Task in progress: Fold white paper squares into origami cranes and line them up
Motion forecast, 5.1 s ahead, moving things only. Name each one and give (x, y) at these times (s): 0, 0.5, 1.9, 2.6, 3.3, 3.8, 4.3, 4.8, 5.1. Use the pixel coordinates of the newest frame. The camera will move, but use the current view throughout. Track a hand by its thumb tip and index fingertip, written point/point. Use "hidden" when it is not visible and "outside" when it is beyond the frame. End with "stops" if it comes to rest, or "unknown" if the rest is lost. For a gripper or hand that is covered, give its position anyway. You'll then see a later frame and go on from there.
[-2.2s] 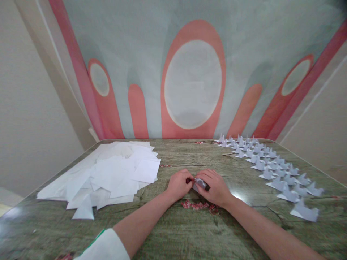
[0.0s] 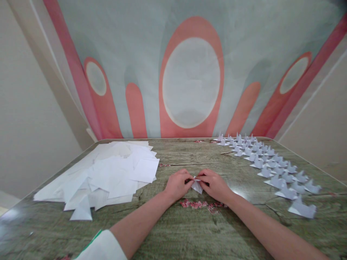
left hand: (193, 182)/(195, 182) (195, 183)/(194, 180) (194, 186)/(191, 187) (191, 196)/(197, 187) (189, 200)/(199, 192) (186, 198)/(198, 187) (191, 200)/(200, 189) (192, 188)/(194, 184) (194, 191)/(194, 179)
right hand: (200, 181)/(194, 182) (199, 182)/(195, 182) (206, 187)/(196, 185) (206, 185)/(196, 185) (210, 190)/(195, 183) (214, 194)/(196, 187) (214, 193)/(200, 196) (198, 190)/(200, 182) (200, 193)/(200, 184)

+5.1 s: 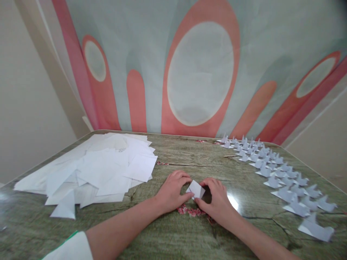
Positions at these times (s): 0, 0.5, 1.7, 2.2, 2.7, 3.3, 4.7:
left hand: (193, 196)/(194, 182) (191, 187)/(191, 187) (193, 197)/(196, 194) (193, 197)/(196, 192) (194, 197)/(197, 192) (193, 198)/(197, 192) (196, 201)/(198, 190)
right hand: (199, 198)/(201, 188) (201, 193)/(201, 195) (208, 188)/(206, 180) (206, 190)/(205, 181) (207, 190)/(204, 182) (207, 190)/(204, 183) (204, 195)/(199, 186)

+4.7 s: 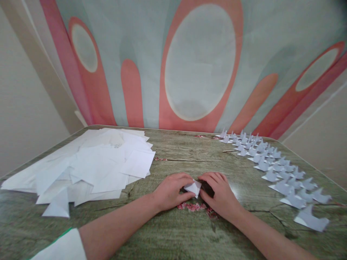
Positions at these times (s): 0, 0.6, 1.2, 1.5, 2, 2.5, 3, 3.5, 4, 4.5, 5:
partly folded white origami paper: (194, 188) (193, 186) (191, 181) (191, 179) (193, 178) (192, 178) (191, 178) (191, 178) (192, 178) stops
left hand: (195, 197)/(197, 186) (187, 188)/(196, 177) (187, 177)/(193, 172) (189, 181)/(194, 174) (194, 180)/(195, 174) (192, 180)/(195, 173) (190, 181)/(194, 171) (191, 180)/(192, 167) stops
right hand: (203, 190)/(198, 181) (200, 188)/(197, 184) (198, 180)/(195, 179) (200, 179)/(197, 179) (202, 175)/(194, 173) (199, 176)/(194, 174) (195, 177)/(192, 175) (198, 179)/(192, 176) (197, 182)/(191, 176) (198, 181)/(191, 174) (200, 180)/(192, 175)

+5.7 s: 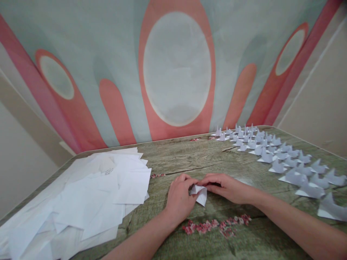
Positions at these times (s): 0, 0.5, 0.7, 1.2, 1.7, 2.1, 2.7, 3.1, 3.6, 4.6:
right hand: (206, 188)/(197, 188) (206, 190)/(197, 188) (205, 190)/(197, 189) (201, 191)/(199, 192) (199, 191)/(197, 190) (199, 190)/(198, 189) (202, 192)/(199, 190) (201, 189)/(199, 189) (202, 190)/(200, 190) (202, 189)/(205, 193)

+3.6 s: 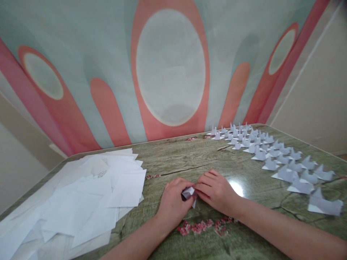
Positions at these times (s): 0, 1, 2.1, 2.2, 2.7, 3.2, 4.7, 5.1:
left hand: (194, 197)/(197, 189) (194, 197)/(197, 191) (195, 197)/(196, 198) (196, 198)/(197, 199) (196, 203)/(198, 198) (207, 219)/(199, 198) (190, 200)/(193, 189) (190, 199)/(192, 188)
right hand: (197, 190)/(195, 191) (197, 190)/(200, 193) (198, 190)/(202, 195) (198, 191)/(202, 194) (201, 195)/(201, 195) (204, 196)/(199, 193) (199, 196)/(193, 193) (198, 192)/(191, 189)

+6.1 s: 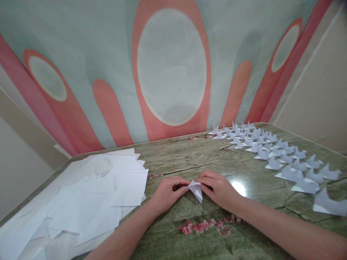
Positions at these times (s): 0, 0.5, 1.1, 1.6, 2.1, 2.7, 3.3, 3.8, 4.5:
left hand: (189, 189)/(194, 186) (191, 191)/(193, 188) (192, 195)/(196, 189) (192, 191)/(196, 188) (195, 187)/(196, 183) (199, 185)/(198, 180) (198, 185)/(196, 183) (194, 188)/(197, 185) (193, 185)/(196, 187)
right hand: (199, 184)/(194, 185) (201, 185)/(195, 185) (200, 189)/(194, 187) (198, 187)/(194, 186) (196, 188)/(196, 188) (201, 187)/(201, 190) (201, 187)/(195, 186) (199, 184)/(192, 184) (200, 185)/(191, 184)

